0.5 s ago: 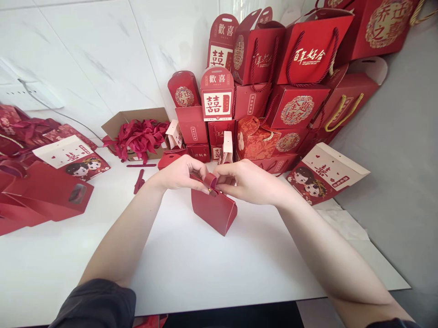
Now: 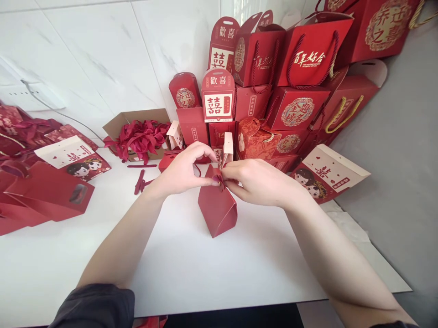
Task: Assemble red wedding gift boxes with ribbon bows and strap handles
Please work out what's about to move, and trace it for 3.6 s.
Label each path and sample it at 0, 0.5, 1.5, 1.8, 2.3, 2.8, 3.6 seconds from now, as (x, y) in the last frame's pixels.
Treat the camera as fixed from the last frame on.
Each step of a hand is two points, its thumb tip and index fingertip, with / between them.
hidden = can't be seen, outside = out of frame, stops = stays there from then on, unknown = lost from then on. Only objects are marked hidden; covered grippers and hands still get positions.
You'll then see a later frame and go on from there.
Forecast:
red gift box with window and ribbon: (218, 207) (216, 198) (221, 189) stops
left hand: (219, 183)/(217, 167) (217, 182)/(220, 178) (220, 172)/(220, 168) (221, 170)/(225, 168) (218, 170)/(224, 169) (222, 173)/(227, 167) (220, 171)/(220, 172)
right hand: (228, 180)/(229, 188) (226, 174)/(228, 181) (226, 163)/(225, 167) (225, 163)/(226, 167) (225, 172)/(228, 170) (231, 170)/(228, 171) (226, 169)/(231, 173)

